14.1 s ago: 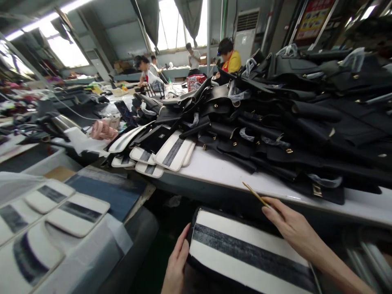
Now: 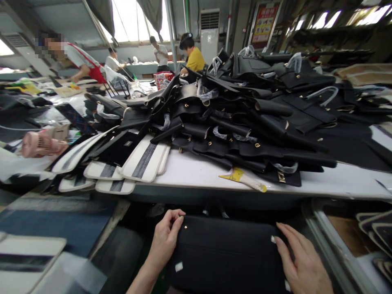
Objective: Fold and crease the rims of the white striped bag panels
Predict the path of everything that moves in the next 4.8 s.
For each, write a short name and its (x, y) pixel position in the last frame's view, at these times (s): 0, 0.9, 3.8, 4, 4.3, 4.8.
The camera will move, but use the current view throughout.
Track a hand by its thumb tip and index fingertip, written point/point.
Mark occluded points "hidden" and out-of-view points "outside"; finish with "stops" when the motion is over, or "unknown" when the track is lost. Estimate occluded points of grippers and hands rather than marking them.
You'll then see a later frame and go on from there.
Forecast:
black bag piece with white striped panel: (228, 255) (225, 255) (234, 240) (231, 251) stops
left hand: (182, 217)/(180, 223) (194, 233)/(187, 239) unknown
right hand: (279, 243)/(276, 227) (232, 237)/(234, 218) (286, 232)/(283, 238) (284, 234)/(283, 239) (281, 233)/(281, 237) (281, 233)/(282, 235)

